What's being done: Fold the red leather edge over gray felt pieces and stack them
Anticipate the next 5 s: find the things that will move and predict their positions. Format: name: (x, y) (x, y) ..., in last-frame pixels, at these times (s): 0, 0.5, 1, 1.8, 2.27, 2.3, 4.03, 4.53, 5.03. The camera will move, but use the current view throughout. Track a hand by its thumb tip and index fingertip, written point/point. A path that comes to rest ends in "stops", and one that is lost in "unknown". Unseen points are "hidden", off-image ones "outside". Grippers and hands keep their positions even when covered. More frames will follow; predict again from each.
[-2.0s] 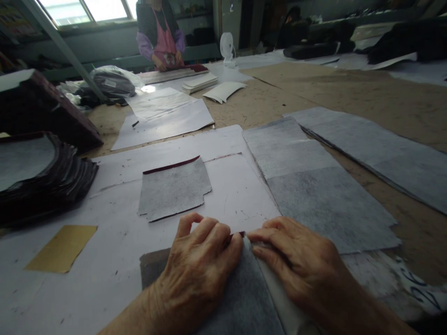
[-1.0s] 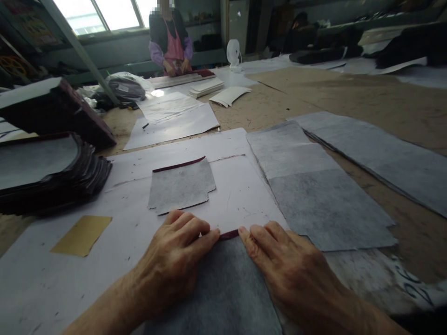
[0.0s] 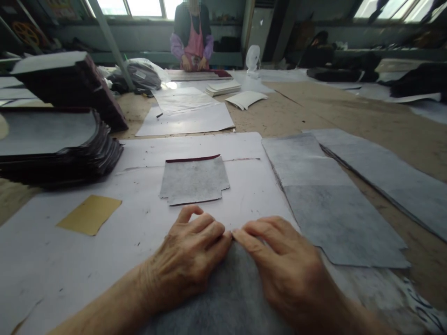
gray felt piece with red leather edge: (220, 296) (202, 297) (195, 291) (194, 288) (193, 289) (192, 289) (192, 258) (195, 201) (198, 182)
left hand: (219, 244)/(232, 242) (179, 241)/(203, 238) (185, 242)/(203, 237) (166, 247)/(185, 241) (170, 289)/(179, 264) (168, 288)/(179, 263) unknown
right hand: (264, 242)/(239, 234) (245, 250)/(222, 234) (215, 255)/(202, 246) (198, 248)/(189, 250) (202, 246)/(181, 234) (204, 246)/(180, 234) (229, 234)/(227, 247) (222, 157)/(230, 165) (217, 152)/(221, 155)

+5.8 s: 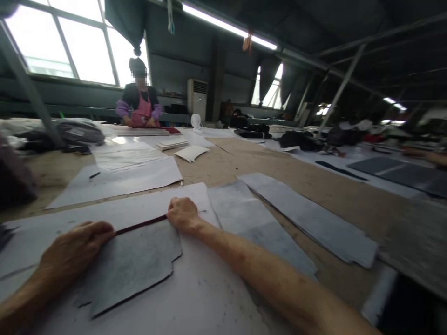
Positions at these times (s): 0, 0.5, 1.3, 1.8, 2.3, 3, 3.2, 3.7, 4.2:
gray felt piece with red leather edge: (265, 233) (265, 233) (269, 248) hidden hidden outside outside outside outside
right hand: (169, 212)/(173, 208) (249, 260)/(249, 255) (265, 254)/(271, 266) unknown

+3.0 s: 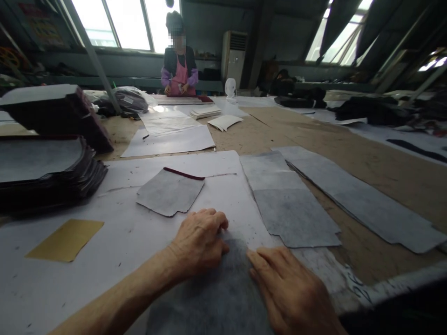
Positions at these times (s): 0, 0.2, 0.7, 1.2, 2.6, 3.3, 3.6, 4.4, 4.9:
gray felt piece with red leather edge: (213, 298) (221, 285) (226, 274) (232, 265) (232, 270) (223, 272) (222, 278) (207, 281) (197, 282)
left hand: (221, 244)/(227, 232) (223, 241)/(231, 233) (229, 231)/(241, 226) (237, 233)/(248, 232) (218, 232)/(234, 232) (213, 237)/(227, 239) (217, 239)/(228, 243) (191, 238)/(208, 241) (193, 241)/(206, 245)
right hand: (261, 275)/(243, 262) (263, 272)/(243, 249) (264, 268)/(245, 248) (262, 266)/(244, 248) (266, 249)/(243, 238) (266, 245)/(238, 234) (271, 231)/(253, 230) (241, 247)/(222, 236) (218, 249)/(207, 242)

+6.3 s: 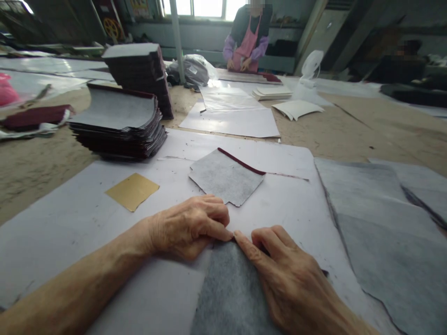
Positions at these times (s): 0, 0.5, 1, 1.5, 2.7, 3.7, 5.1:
gray felt piece with red leather edge: (248, 298) (245, 298) (243, 297) (244, 305) (237, 241) (229, 186) (253, 223)
left hand: (211, 231)/(227, 246) (205, 244)/(215, 256) (204, 242)/(215, 256) (206, 245)/(217, 255) (226, 193)/(216, 203) (229, 148)/(223, 148) (233, 167)/(228, 172)
right hand: (264, 259)/(237, 234) (260, 258)/(227, 231) (260, 257)/(223, 228) (264, 261)/(228, 234) (271, 222)/(269, 236) (252, 155)/(255, 162) (294, 197)/(288, 184)

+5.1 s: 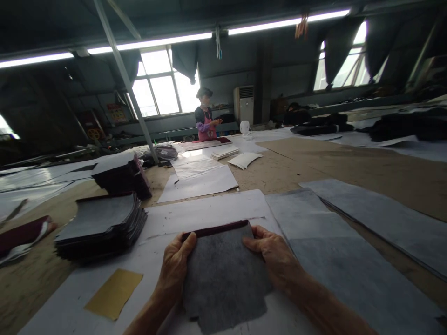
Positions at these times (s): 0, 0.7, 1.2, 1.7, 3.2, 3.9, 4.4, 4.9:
left hand: (198, 233)/(199, 236) (197, 234)/(194, 241) (194, 242)/(194, 232) (193, 243)/(192, 236) (194, 246)/(197, 238) (194, 246)/(193, 247) (189, 246)/(193, 249) (189, 245)/(195, 247)

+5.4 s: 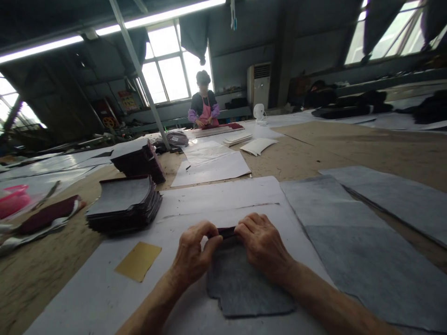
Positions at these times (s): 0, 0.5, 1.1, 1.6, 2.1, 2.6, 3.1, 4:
gray felt piece with red leather edge: (247, 275) (251, 286) (250, 284) (259, 280) (271, 266) (248, 294) (256, 278) (257, 276)
left hand: (218, 235)/(217, 239) (214, 224)/(215, 240) (222, 236)/(216, 241) (224, 252)/(233, 260) (218, 232)/(223, 242) (218, 244)/(216, 246) (220, 237)/(218, 248) (218, 238)/(211, 230)
right hand: (240, 230)/(239, 238) (249, 237)/(246, 242) (239, 239)/(234, 229) (260, 228)/(262, 231) (250, 231)/(256, 237) (263, 246)/(267, 251) (268, 224)/(272, 230) (266, 227)/(269, 220)

